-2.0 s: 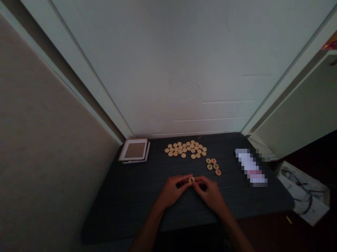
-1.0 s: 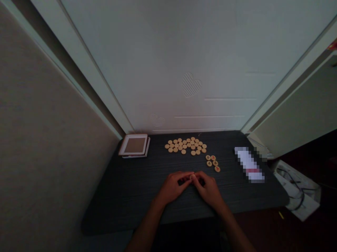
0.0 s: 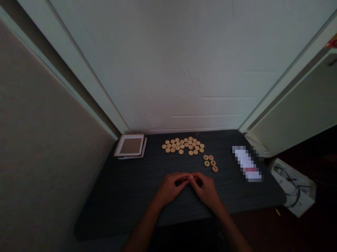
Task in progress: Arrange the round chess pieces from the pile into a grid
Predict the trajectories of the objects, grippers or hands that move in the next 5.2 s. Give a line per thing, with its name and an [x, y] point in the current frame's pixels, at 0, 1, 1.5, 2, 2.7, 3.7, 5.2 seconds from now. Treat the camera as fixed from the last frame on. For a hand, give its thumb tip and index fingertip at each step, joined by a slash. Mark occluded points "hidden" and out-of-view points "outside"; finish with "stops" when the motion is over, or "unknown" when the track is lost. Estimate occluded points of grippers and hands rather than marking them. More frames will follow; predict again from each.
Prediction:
round wooden chess piece, dark character: [189, 178] [190, 177] [189, 177] [192, 178] [216, 180] [219, 179] [218, 175]
right hand: [190, 179]/[188, 178] [190, 179]/[189, 176] [192, 178]/[189, 175] [194, 179]/[193, 178] [218, 181]/[218, 179] [218, 178]/[222, 182] [223, 188]/[217, 181]

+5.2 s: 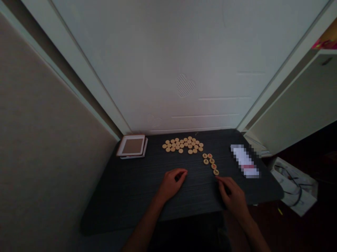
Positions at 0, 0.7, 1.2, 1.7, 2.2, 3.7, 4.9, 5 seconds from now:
round wooden chess piece, red character: [181, 150] [181, 150] [188, 172] [189, 177] [193, 176] [196, 179] stops
left hand: [186, 174]/[188, 173] [180, 161]/[184, 151] [184, 182]/[191, 175] [189, 185]/[192, 183] [193, 180]/[194, 175] [196, 182]/[198, 179] [195, 186]/[199, 182] [196, 186]/[199, 181]
right hand: [220, 184]/[215, 178] [201, 180]/[197, 179] [201, 180]/[197, 179] [200, 180]/[197, 180] [198, 185]/[195, 177] [198, 185]/[194, 173] [198, 183]/[195, 178] [198, 182]/[197, 179]

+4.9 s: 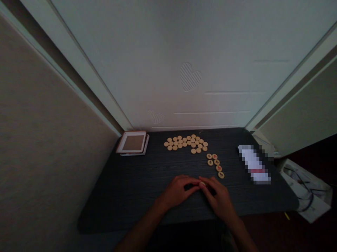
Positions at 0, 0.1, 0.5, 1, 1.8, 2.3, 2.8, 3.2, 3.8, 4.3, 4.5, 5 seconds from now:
left hand: [199, 190]/[203, 185] [199, 190]/[203, 185] [198, 187]/[202, 182] [198, 184]/[198, 183] [198, 184]/[196, 184] [197, 185]/[199, 179] [199, 183]/[200, 179] [197, 184]/[200, 181] [199, 186]/[199, 180] [198, 188]/[200, 182] [200, 188]/[201, 183] [199, 184]/[201, 180]

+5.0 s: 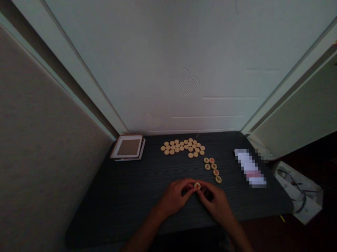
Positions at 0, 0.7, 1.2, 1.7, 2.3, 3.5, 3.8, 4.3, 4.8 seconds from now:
round wooden chess piece, red character: [197, 186] [197, 185] [197, 185] [198, 186] [213, 192] [220, 186] stops
left hand: [196, 190]/[199, 185] [196, 189]/[199, 184] [196, 189]/[200, 185] [195, 189]/[198, 187] [194, 190]/[197, 189] [194, 191]/[196, 192] [194, 190]/[196, 192] [194, 186]/[196, 187] [194, 186]/[195, 186]
right hand: [198, 191]/[196, 183] [199, 190]/[195, 180] [199, 190]/[196, 181] [199, 190]/[197, 183] [215, 194]/[210, 189] [220, 188]/[223, 187] [220, 188]/[221, 186] [225, 181]/[223, 179] [202, 146]/[202, 145]

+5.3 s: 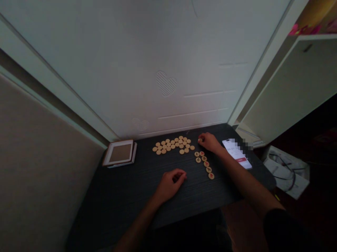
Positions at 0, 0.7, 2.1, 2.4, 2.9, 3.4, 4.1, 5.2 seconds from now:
round wooden chess piece, dark character: [200, 141] [179, 181] [178, 181] [180, 183] [179, 180] [180, 183] [178, 181] [181, 183]
left hand: [185, 175]/[187, 176] [179, 179]/[180, 176] [178, 182]/[179, 183] [177, 181]/[181, 182] [180, 183]/[181, 183] [178, 181]/[181, 183] [179, 183]/[182, 182] [182, 187]/[183, 180]
right hand: [199, 141]/[199, 139] [181, 184]/[174, 177] [182, 188]/[178, 179] [181, 189]/[178, 178] [183, 187]/[177, 176] [181, 188]/[176, 177] [182, 185]/[176, 176] [182, 182]/[182, 181]

